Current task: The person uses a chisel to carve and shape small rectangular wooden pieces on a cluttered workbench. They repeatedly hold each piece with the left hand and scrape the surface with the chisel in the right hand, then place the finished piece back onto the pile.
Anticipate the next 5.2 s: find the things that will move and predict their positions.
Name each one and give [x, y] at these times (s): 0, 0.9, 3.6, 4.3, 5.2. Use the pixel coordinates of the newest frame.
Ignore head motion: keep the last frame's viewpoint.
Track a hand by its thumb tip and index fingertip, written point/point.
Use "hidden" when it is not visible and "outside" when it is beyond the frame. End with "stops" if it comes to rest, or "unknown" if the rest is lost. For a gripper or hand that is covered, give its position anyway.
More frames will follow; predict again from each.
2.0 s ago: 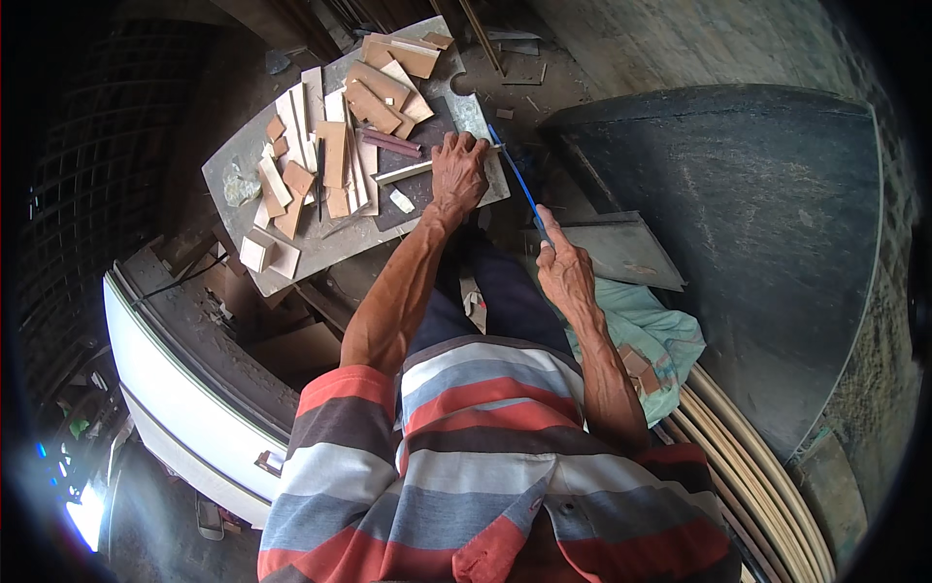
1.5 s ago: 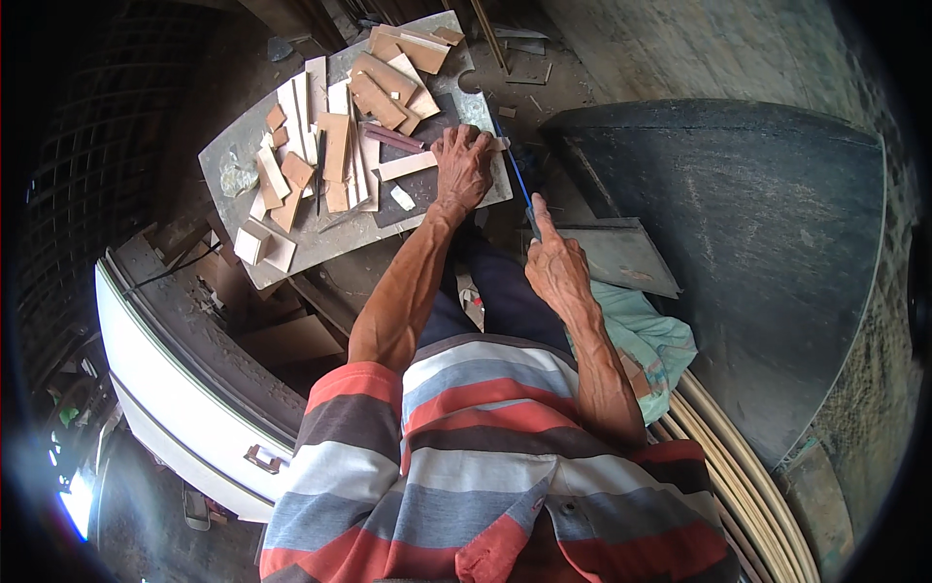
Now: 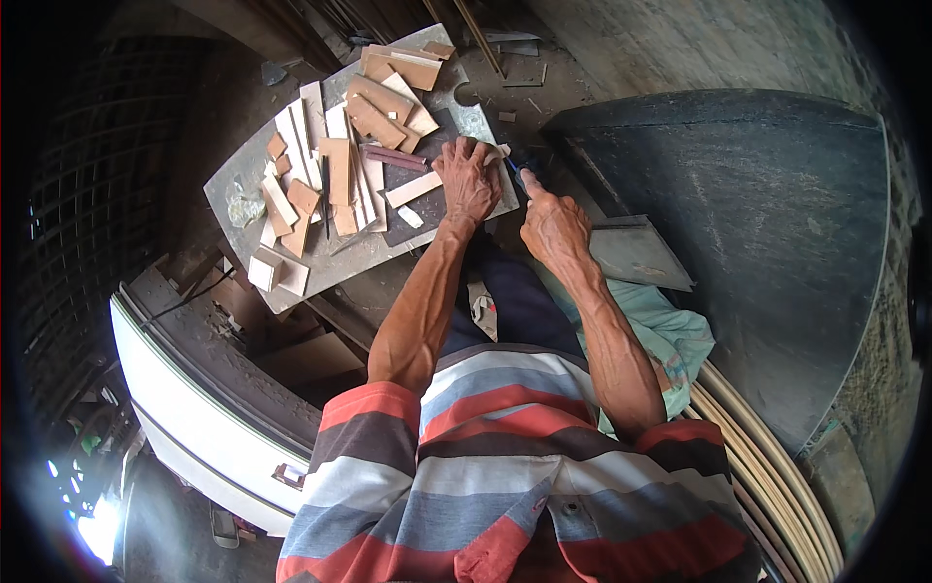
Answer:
slim blue-handled metal carving tool: [504, 150] [506, 159] [365, 198] [400, 210] [374, 224]
narrow pale wooden strip: [435, 179] [436, 181] [353, 161] [329, 167] [304, 165]
left hand: [493, 164]/[492, 152] [501, 151]/[499, 147] [341, 172]/[342, 171] [327, 161]/[339, 174] [305, 159]/[312, 172]
right hand: [533, 212]/[526, 176] [549, 236]/[541, 197] [422, 265]/[407, 229] [467, 257]/[435, 224] [443, 278]/[407, 242]

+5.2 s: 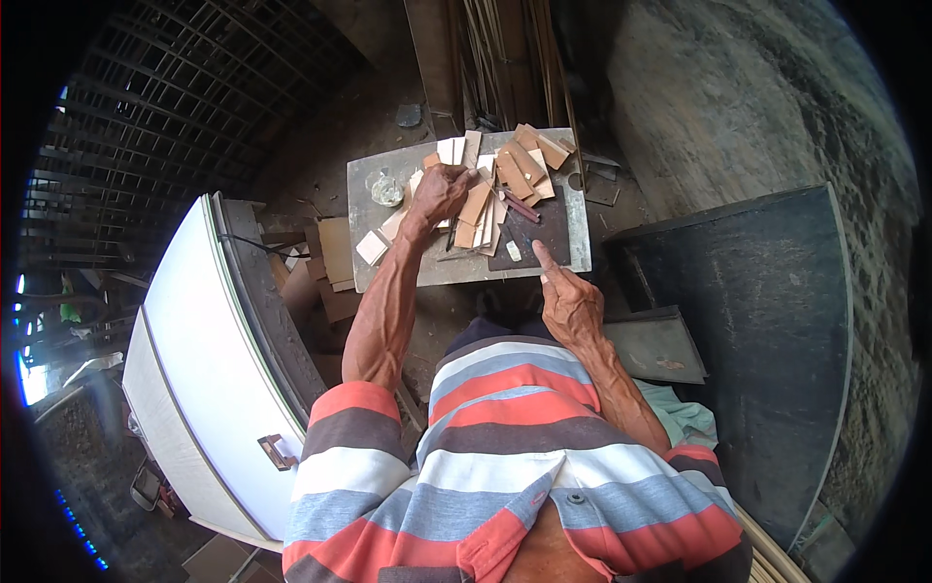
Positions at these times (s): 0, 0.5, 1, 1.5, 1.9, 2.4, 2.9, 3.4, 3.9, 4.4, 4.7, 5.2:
slim blue-handled metal carving tool: [518, 223] [491, 218] [479, 195] [484, 203] [491, 196] [489, 197] [492, 198] [502, 209] [493, 210] [500, 205] [502, 217] [502, 198]
narrow pale wooden strip: [470, 175] [462, 180] [461, 179] [463, 191] [471, 187] [466, 186] [472, 191] [481, 202] [470, 197] [477, 190] [479, 198] [487, 197]
left hand: [477, 170]/[469, 184] [470, 175]/[464, 183] [467, 178]/[465, 181] [473, 192]/[469, 202] [477, 186]/[470, 191] [473, 186]/[466, 188] [481, 188]/[473, 196] [486, 202]/[477, 209] [475, 192]/[468, 197] [480, 188]/[475, 193] [483, 199]/[474, 204] [485, 196]/[477, 202]
right hand: [547, 279]/[538, 241] [522, 282]/[515, 237] [513, 270]/[510, 227] [512, 269]/[510, 226] [521, 274]/[518, 231] [518, 273]/[516, 228] [520, 275]/[520, 234] [527, 285]/[527, 247] [522, 277]/[519, 236] [528, 270]/[524, 231] [531, 276]/[525, 238] [526, 265]/[523, 224]

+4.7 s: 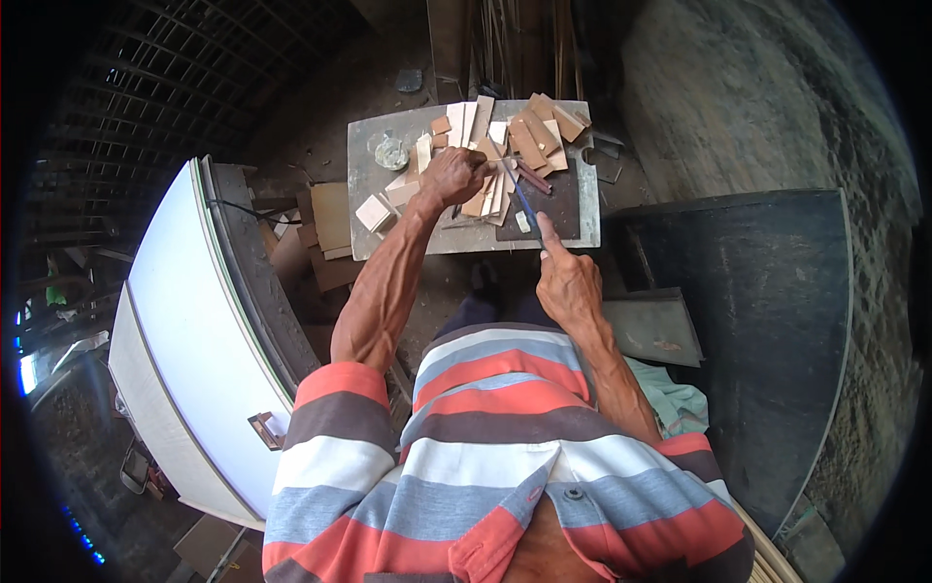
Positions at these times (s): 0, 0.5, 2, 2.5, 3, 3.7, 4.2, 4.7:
slim blue-handled metal carving tool: [517, 187] [517, 166] [518, 167] [519, 176] [517, 180] [502, 190] stops
narrow pale wooden strip: [488, 166] [497, 166] [504, 183] [499, 180] [496, 174] [478, 174] stops
right hand: [545, 249]/[540, 210] [540, 238]/[538, 195] [535, 227]/[533, 187] [538, 238]/[534, 197] [540, 238]/[537, 195] [531, 236]/[525, 198] stops

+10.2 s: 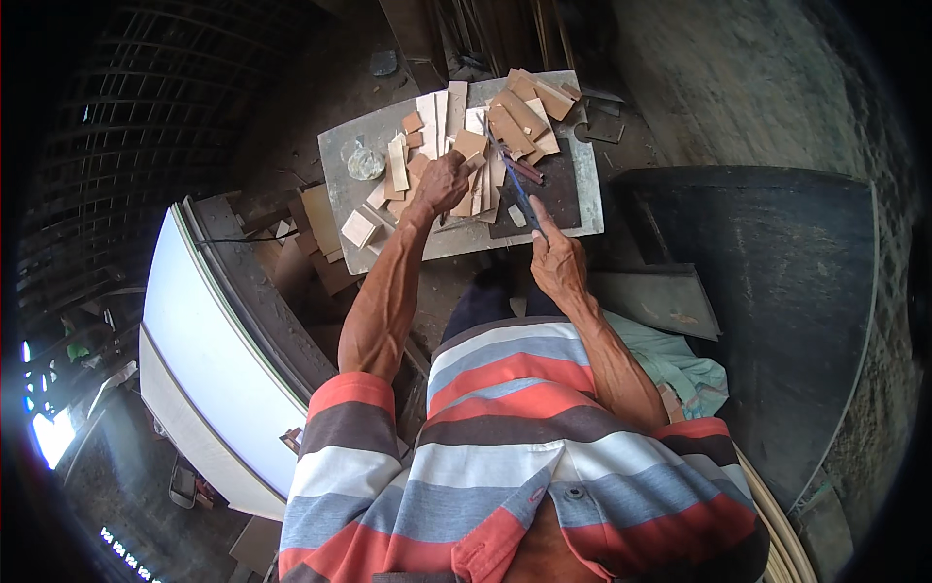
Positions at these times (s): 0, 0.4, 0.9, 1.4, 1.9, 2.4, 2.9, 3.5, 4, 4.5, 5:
slim blue-handled metal carving tool: [514, 179] [500, 183] [505, 183] [505, 178] [499, 174] [500, 172] [499, 165] [498, 186] [498, 188] [496, 180] [495, 181]
right hand: [540, 239]/[534, 204] [535, 240]/[527, 204] [532, 239]/[524, 202] [526, 234]/[524, 192] [525, 230]/[520, 189] [528, 236]/[524, 190] [524, 230]/[519, 188] [529, 240]/[522, 194] [530, 236]/[521, 195] [523, 226]/[515, 181] [518, 228]/[508, 184]

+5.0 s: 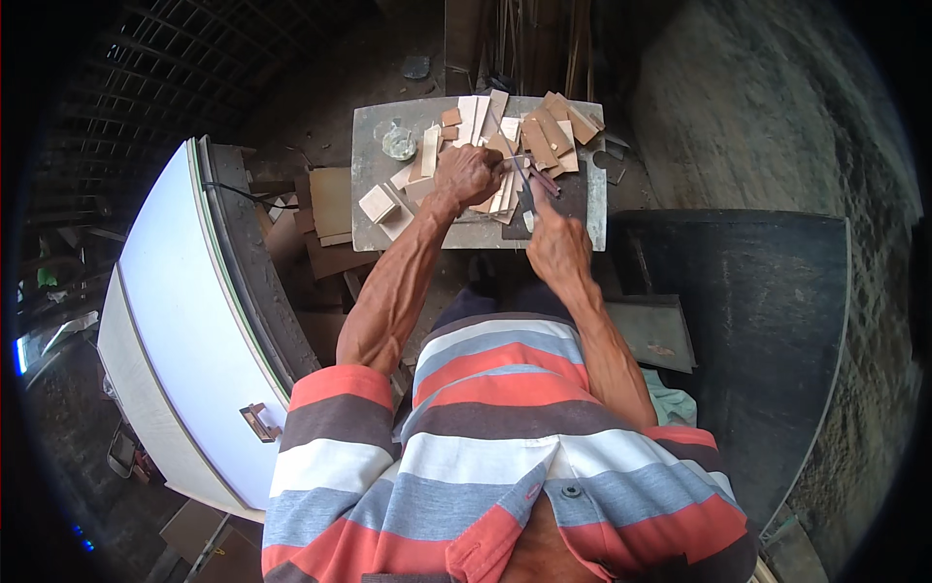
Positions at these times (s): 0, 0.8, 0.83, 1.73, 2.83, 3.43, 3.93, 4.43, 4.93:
right hand: [537, 223]/[535, 182] [544, 230]/[538, 190] [545, 240]/[540, 201] [542, 233]/[540, 188] [536, 245]/[534, 197] [535, 223]/[533, 180] [535, 223]/[534, 181] [535, 238]/[536, 199] [543, 238]/[544, 198]

